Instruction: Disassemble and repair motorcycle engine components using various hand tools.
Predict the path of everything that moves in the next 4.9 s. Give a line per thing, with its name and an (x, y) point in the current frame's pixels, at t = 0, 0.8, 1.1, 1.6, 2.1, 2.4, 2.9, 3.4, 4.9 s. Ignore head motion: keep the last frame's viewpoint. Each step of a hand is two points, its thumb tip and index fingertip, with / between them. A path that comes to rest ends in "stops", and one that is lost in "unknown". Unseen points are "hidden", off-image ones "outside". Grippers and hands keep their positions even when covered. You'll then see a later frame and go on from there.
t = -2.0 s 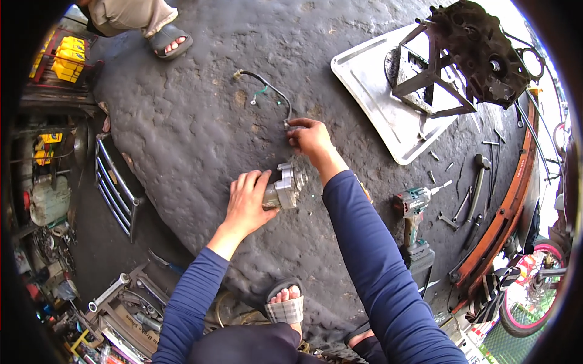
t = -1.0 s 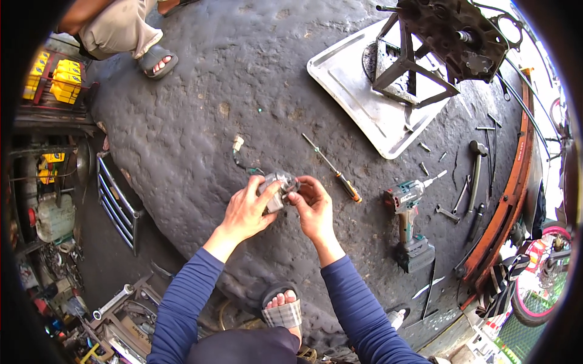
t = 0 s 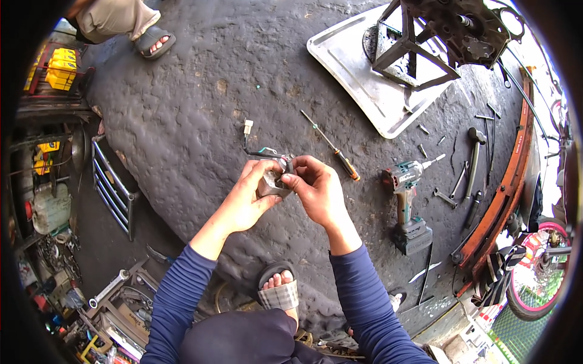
silver starter motor: (271, 177) (269, 173) (266, 176) (278, 179) (292, 188) (304, 199) (311, 204) (316, 209) (322, 222)
black cable with white connector: (259, 154) (247, 150) (246, 149) (261, 156) (273, 165) (283, 173) (292, 183) (299, 184) (303, 193)
left hand: (277, 199)/(279, 169) (273, 189)/(270, 162) (272, 188)/(269, 163) (290, 199)/(285, 174) (302, 210)/(298, 184) (316, 217)/(310, 193) (319, 226)/(318, 200) (324, 230)/(324, 203) (324, 242)/(324, 214)
right hand: (284, 179)/(289, 169) (296, 195)/(299, 191) (305, 188)/(305, 186) (290, 187)/(294, 180) (301, 194)/(305, 187) (316, 199)/(319, 192) (326, 210)/(333, 203) (330, 215)/(334, 209) (333, 225)/(335, 218)

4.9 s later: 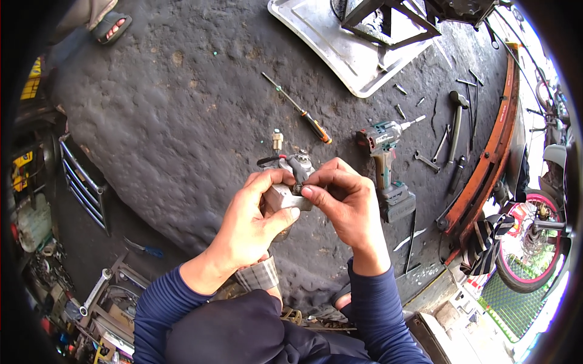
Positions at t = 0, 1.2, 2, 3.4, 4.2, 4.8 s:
silver starter motor: (288, 191) (287, 219) (296, 203) (273, 195) (265, 217) (278, 220)
black cable with white connector: (266, 160) (275, 172) (280, 161) (239, 160) (246, 180) (261, 188)
long T-handle socket wrench: (411, 242) (411, 242) (403, 233) (388, 243) hidden hidden
left hand: (294, 214)/(291, 182) (297, 223)/(297, 190) (290, 211)/(289, 175) (279, 205)/(273, 178) (275, 232)/(273, 199) (288, 242)/(288, 211)
right hand: (302, 193)/(304, 186) (298, 185)/(298, 181) (407, 249)/(400, 251) (405, 242)/(400, 242) (296, 222)/(274, 208) (305, 227)/(292, 219)

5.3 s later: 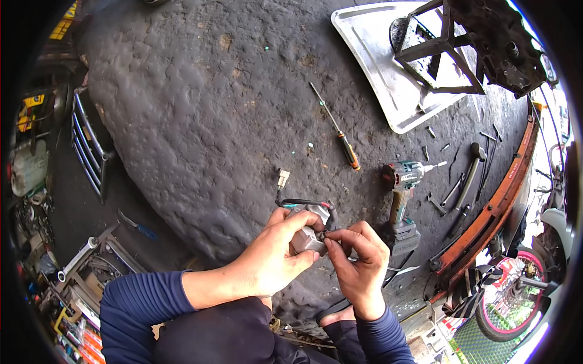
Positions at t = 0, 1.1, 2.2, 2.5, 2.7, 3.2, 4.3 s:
silver starter motor: (307, 235) (299, 221) (295, 206) (297, 210) (298, 212) (306, 197) (320, 187)
black cable with white connector: (291, 201) (281, 178) (267, 157) (270, 159) (271, 161) (274, 152) (291, 149)
orange and black screwdriver: (337, 130) (337, 130) (372, 276) (383, 280) (389, 284) (398, 281) (420, 264)
left hand: (312, 255)/(319, 224) (308, 246)/(310, 209) (302, 224)/(300, 188) (305, 226)/(302, 191) (309, 226)/(307, 193) (314, 215)/(311, 180) (331, 198)/(327, 169)
right hand: (327, 242)/(329, 236) (317, 224)/(326, 223) (389, 309)/(396, 294) (403, 306)/(405, 293) (405, 307)/(408, 295) (415, 312)/(418, 300) (435, 288)/(452, 269)

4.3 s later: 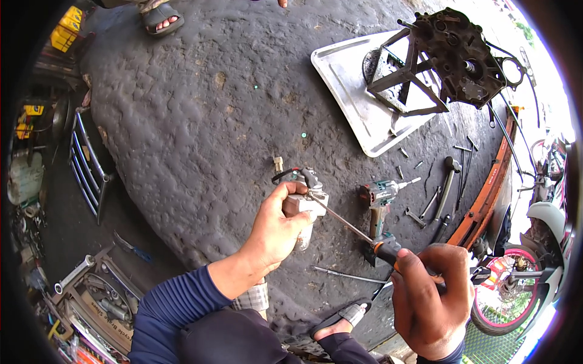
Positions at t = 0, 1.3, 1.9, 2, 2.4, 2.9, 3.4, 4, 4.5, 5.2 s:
silver starter motor: (303, 207) (297, 199) (290, 199) (290, 199) (290, 201) (291, 200) (292, 195) (277, 146) (275, 137) (269, 131)
black cable with white connector: (278, 176) (271, 167) (263, 171) (262, 172) (262, 174) (262, 171) (267, 160) (260, 123) (257, 112) (251, 110)
orange and black screwdriver: (369, 240) (364, 228) (359, 248) (362, 244) (361, 240) (356, 238) (374, 232) (301, 210) (314, 192) (321, 183)
left hand: (312, 215)/(308, 191) (304, 209)/(298, 185) (296, 208)/(291, 186) (295, 209)/(290, 187) (297, 209)/(290, 188) (298, 206)/(291, 185) (300, 203)/(296, 180) (273, 161)/(279, 143) (274, 151)/(278, 132) (279, 134)/(265, 131)
right hand: (401, 273)/(407, 252) (386, 272)/(393, 246) (373, 305)/(373, 290) (376, 292)/(378, 278) (377, 285)/(380, 264) (379, 283)/(378, 264) (399, 272)/(402, 250) (303, 236)/(305, 227) (322, 216)/(327, 211) (332, 201)/(339, 196)

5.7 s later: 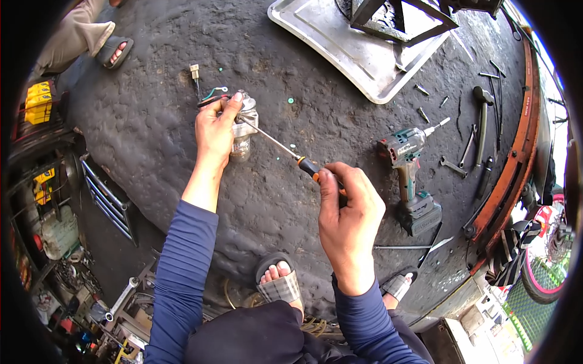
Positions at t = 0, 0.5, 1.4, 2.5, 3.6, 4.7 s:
silver starter motor: (242, 126) (244, 125) (256, 117) (260, 118) stops
black cable with white connector: (204, 102) (204, 106) (210, 112) (216, 115) (219, 120) (220, 124)
orange and black screwdriver: (294, 155) (293, 157) (314, 164) (325, 158) stops
left hand: (237, 94)/(241, 109) (236, 95)/(244, 105) (253, 117)/(250, 111) (277, 124)/(260, 118) (280, 125)/(257, 127) (280, 128)/(259, 127)
right hand: (321, 182)/(327, 169) (322, 179)/(328, 164) (342, 182)/(344, 175) (337, 179)/(341, 163) (338, 176)/(334, 163) (341, 174)/(336, 158)

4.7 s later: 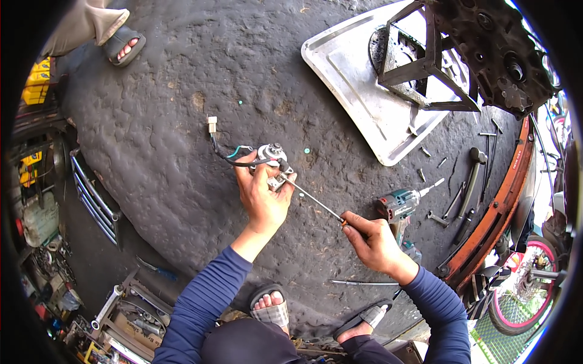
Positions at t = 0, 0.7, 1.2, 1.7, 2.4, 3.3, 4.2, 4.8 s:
silver starter motor: (272, 167) (270, 165) (258, 162) (278, 183) (304, 237) (295, 211) (368, 226) (529, 242)
black cable with white connector: (234, 163) (228, 161) (228, 149) (251, 164) (295, 202) (282, 186) (319, 197) (534, 162)
orange and black screwdriver: (334, 215) (334, 215) (471, 287) hidden hidden hidden hidden hidden
left hand: (293, 176)/(274, 174) (292, 176)/(272, 175) (270, 173)/(255, 152) (293, 207)/(274, 172) (297, 253)/(302, 212) (287, 225)/(287, 197) (328, 218)/(332, 206) (518, 203)/(529, 177)
right hand: (346, 231)/(342, 215) (343, 229)/(340, 216) (464, 293)/(471, 287) (430, 267)/(436, 260) (326, 241)/(326, 238) (301, 225)/(312, 208) (393, 220)/(363, 212) (544, 241)/(530, 215)

